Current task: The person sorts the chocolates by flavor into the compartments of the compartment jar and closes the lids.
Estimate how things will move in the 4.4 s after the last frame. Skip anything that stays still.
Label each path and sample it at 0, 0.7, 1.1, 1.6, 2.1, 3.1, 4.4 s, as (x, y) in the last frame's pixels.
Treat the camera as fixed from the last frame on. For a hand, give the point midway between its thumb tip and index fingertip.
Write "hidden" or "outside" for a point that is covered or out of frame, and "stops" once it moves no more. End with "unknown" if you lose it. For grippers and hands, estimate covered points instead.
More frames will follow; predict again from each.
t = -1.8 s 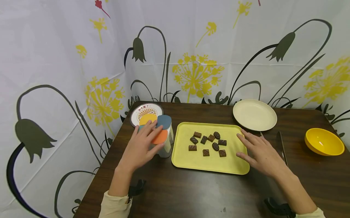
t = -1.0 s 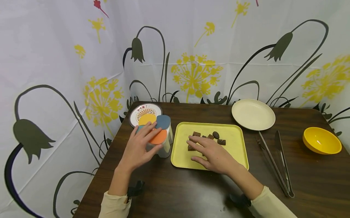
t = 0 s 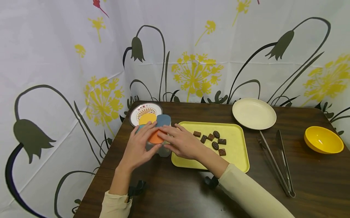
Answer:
orange jar lid: (157, 137) (157, 136) (157, 136) (157, 136) (158, 137) (157, 134) (156, 125)
left hand: (154, 136) (155, 135) (155, 135) (155, 135) (155, 135) (153, 132) (148, 125)
right hand: (155, 140) (155, 138) (156, 138) (156, 138) (156, 138) (155, 133) (159, 128)

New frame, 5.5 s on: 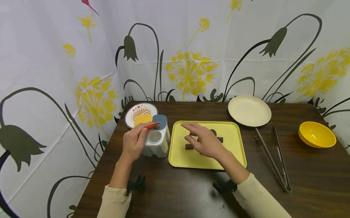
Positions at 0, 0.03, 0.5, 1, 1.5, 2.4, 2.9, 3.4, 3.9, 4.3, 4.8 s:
metal tongs: (273, 158) (273, 158) (273, 158) (273, 158) (272, 154) (275, 152) (252, 149) (242, 147) (243, 148) (242, 147) (241, 146)
right hand: (177, 131) (180, 131) (227, 136) (266, 143) (266, 148) (265, 144) (241, 144) (231, 144) stops

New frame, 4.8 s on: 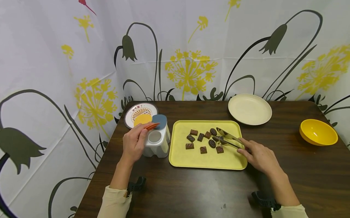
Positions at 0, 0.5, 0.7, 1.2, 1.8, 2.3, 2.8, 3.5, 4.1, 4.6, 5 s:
metal tongs: (241, 145) (239, 144) (240, 144) (240, 143) (239, 144) (238, 144) (238, 142) (215, 139) (190, 134) (180, 134) (180, 134)
dark rectangular chocolate: (220, 139) (219, 138) (218, 138) (218, 138) (217, 138) (217, 138) (216, 134) (190, 132) (163, 133) (155, 133) (156, 133)
right hand: (230, 144) (231, 144) (231, 144) (231, 143) (230, 144) (229, 145) (229, 142) (207, 139) (183, 136) (173, 135) (172, 135)

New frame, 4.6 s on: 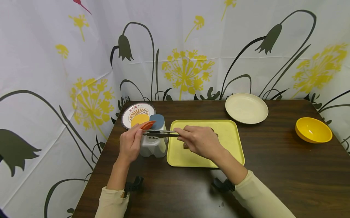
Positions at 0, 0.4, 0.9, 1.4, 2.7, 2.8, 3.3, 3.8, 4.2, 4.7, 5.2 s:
metal tongs: (177, 134) (177, 134) (177, 137) (197, 131) (216, 136) (216, 136) (217, 135) (217, 135) (217, 135) (217, 135) (218, 131)
dark rectangular chocolate: (198, 136) (198, 136) (198, 136) (198, 136) (198, 136) (198, 136) (199, 135) (199, 133) (199, 133) (199, 132) (196, 128)
right hand: (170, 135) (169, 135) (170, 137) (188, 131) (209, 138) (209, 137) (210, 136) (210, 136) (210, 136) (210, 137) (210, 132)

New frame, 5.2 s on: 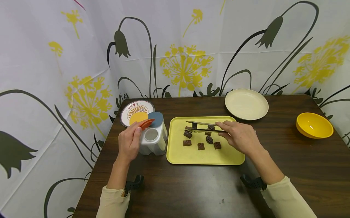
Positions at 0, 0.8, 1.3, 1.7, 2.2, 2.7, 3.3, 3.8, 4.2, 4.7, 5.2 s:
metal tongs: (217, 128) (197, 127) (185, 129) (181, 130) (178, 131) (178, 131) (186, 130) (206, 130) (211, 135) stops
dark rectangular chocolate: (195, 125) (169, 127) (158, 132) (154, 132) (152, 133) (151, 133) hidden hidden hidden hidden hidden
right hand: (210, 129) (191, 127) (180, 130) (175, 132) (172, 132) (171, 132) (179, 131) (198, 131) (203, 136) (200, 136) (200, 136)

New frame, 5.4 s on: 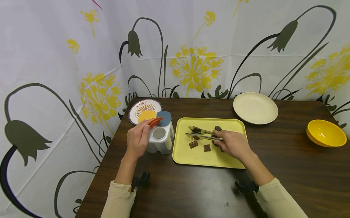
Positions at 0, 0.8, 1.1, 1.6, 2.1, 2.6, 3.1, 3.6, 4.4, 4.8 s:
metal tongs: (215, 136) (215, 136) (216, 134) (214, 128) (202, 127) (190, 130) (187, 131) (187, 131) (201, 133) (217, 134)
dark rectangular chocolate: (196, 137) (195, 133) (195, 129) (188, 122) (174, 124) (162, 129) (159, 131) hidden hidden hidden
right hand: (206, 137) (207, 136) (208, 135) (207, 129) (196, 129) (184, 131) (181, 132) (181, 132) (194, 133) (210, 135)

